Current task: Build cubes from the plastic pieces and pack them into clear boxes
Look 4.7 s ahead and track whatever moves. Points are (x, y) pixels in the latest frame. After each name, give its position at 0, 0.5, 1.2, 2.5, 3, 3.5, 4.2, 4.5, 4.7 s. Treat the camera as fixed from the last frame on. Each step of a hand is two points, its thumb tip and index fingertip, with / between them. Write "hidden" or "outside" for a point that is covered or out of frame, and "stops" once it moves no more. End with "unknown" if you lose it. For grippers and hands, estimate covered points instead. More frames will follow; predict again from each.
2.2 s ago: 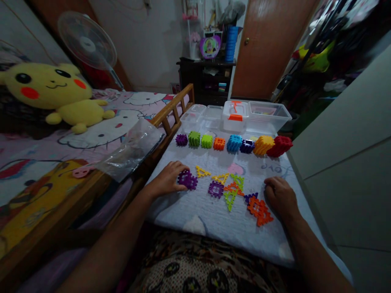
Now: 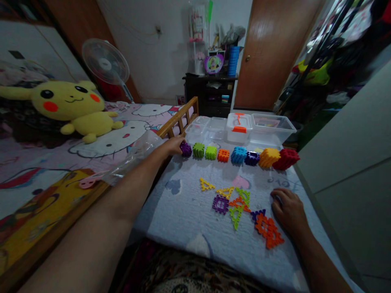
purple square piece: (221, 204) (221, 204) (221, 205) (207, 206) (184, 147) (185, 146) hidden hidden hidden
left hand: (181, 153)/(186, 146) (182, 153)/(188, 146) (216, 208)/(223, 200) (205, 214)/(210, 201) (183, 152)/(185, 143) (182, 149)/(187, 143) (198, 168)/(205, 158) (222, 219)/(230, 205) (233, 236)/(243, 221)
right hand: (275, 200)/(271, 197) (275, 200)/(271, 196) (276, 200)/(271, 196) (276, 200)/(271, 196) (275, 200)/(271, 196) (275, 200)/(271, 196) (276, 200)/(271, 196) (274, 204)/(270, 199) (269, 222)/(266, 208)

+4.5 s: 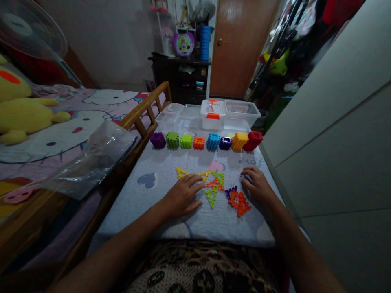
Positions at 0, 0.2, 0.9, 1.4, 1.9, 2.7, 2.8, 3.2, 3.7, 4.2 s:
orange square piece: (236, 200) (237, 200) (229, 191) (232, 170) (234, 175) (211, 148) (202, 142) (198, 139) (198, 140) hidden
orange triangle piece: (243, 208) (243, 208) (233, 201) (228, 186) stops
lime green triangle piece: (211, 197) (213, 198) (204, 187) (198, 180) stops
yellow triangle piece: (181, 173) (181, 173) (181, 173) (193, 174) (191, 174) (182, 172) (181, 172) (183, 173) stops
left hand: (199, 202)/(207, 188) (210, 214)/(218, 199) (201, 188)/(206, 183) (194, 178)/(196, 174) (193, 177)/(195, 174) (182, 172)/(186, 170) (180, 171)/(184, 168) (180, 170)/(183, 168) (180, 171)/(184, 168) (187, 175)/(190, 172)
right hand: (244, 180)/(241, 176) (240, 195)/(237, 185) (229, 190)/(228, 186) (236, 172)/(238, 173) (240, 180)/(235, 169) (211, 154)/(210, 145) (202, 146)/(203, 139) (199, 142)/(200, 137) (198, 144)/(200, 139) (219, 157)/(216, 153)

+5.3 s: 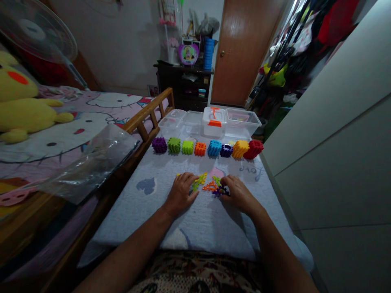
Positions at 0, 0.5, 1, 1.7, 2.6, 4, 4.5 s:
dark blue triangle piece: (221, 191) (232, 170) (233, 171) (230, 153) (227, 148) stops
orange triangle piece: (231, 197) (231, 197) (231, 197) (231, 197) (231, 197) (229, 176) hidden
yellow triangle piece: (179, 176) (179, 176) (186, 181) stops
left hand: (195, 189)/(199, 180) (201, 194)/(203, 192) (182, 175)/(184, 174) (182, 177)/(184, 175) (183, 179)/(186, 176) stops
right hand: (223, 194)/(220, 186) (233, 174)/(230, 169) (239, 175)/(236, 173) (234, 158)/(235, 162) (229, 153)/(230, 156) (233, 181)/(231, 180) (215, 194)/(211, 184)

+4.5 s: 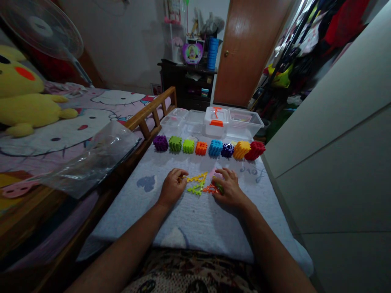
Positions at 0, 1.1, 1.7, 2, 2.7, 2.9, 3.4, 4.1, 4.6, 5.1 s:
orange triangle piece: hidden (240, 172) (233, 176) (232, 176) (227, 175) (223, 179) (221, 181) (221, 181) (220, 182) (215, 172)
orange triangle piece: (210, 189) (231, 178) (231, 177) (230, 177) (225, 176) (220, 180) (218, 181) (217, 182) (216, 183) (212, 174)
left hand: (184, 180)/(188, 176) (185, 180)/(188, 177) (185, 179)/(189, 177) (186, 179)/(189, 177) (208, 184)/(213, 176) (212, 184)/(216, 181) (212, 185)/(214, 182) (211, 185)/(211, 185) (210, 186)/(210, 186) (205, 181)/(206, 182)
right hand: (215, 194)/(212, 184) (236, 176)/(244, 169) (232, 180)/(235, 175) (232, 181)/(234, 174) (228, 181)/(227, 173) (223, 184)/(221, 175) (219, 186)/(216, 176) (218, 186)/(216, 175) (217, 186)/(215, 177) (221, 183)/(221, 170)

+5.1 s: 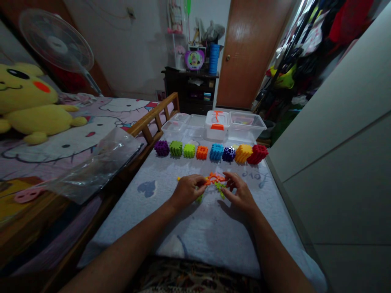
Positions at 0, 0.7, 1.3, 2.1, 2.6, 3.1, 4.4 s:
orange triangle piece: (215, 177) (203, 148) stops
orange triangle piece: (212, 179) (203, 149) stops
left hand: (205, 186)/(206, 187) (199, 153)/(199, 154) (201, 154)/(200, 154) (202, 152)/(200, 154) (202, 152)/(200, 154) (200, 154)/(198, 157) (200, 202)/(205, 198)
right hand: (222, 189)/(221, 175) (224, 189)/(221, 180) (224, 189)/(221, 182) (224, 189)/(222, 182) (224, 189)/(221, 183) (228, 186)/(226, 181) (226, 188)/(224, 178)

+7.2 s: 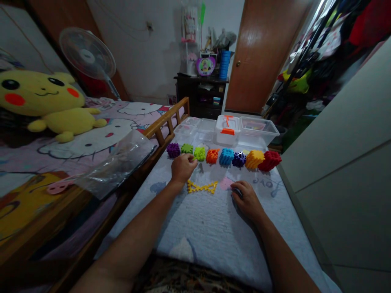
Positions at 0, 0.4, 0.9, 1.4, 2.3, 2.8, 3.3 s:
yellow triangle piece: (211, 188) (211, 188) (211, 188) (211, 188) (219, 192) (222, 190) (223, 190)
left hand: (194, 161)/(194, 160) (194, 156)/(193, 156) (195, 154)/(195, 156) (197, 155)/(194, 156) (212, 192)/(214, 192) (192, 189)/(202, 180) (191, 191)/(195, 189)
right hand: (234, 192)/(230, 188) (234, 193)/(230, 189) (234, 193)/(230, 189) (234, 193)/(230, 190) (227, 197)/(222, 187) (229, 191)/(229, 187) (229, 195)/(227, 188)

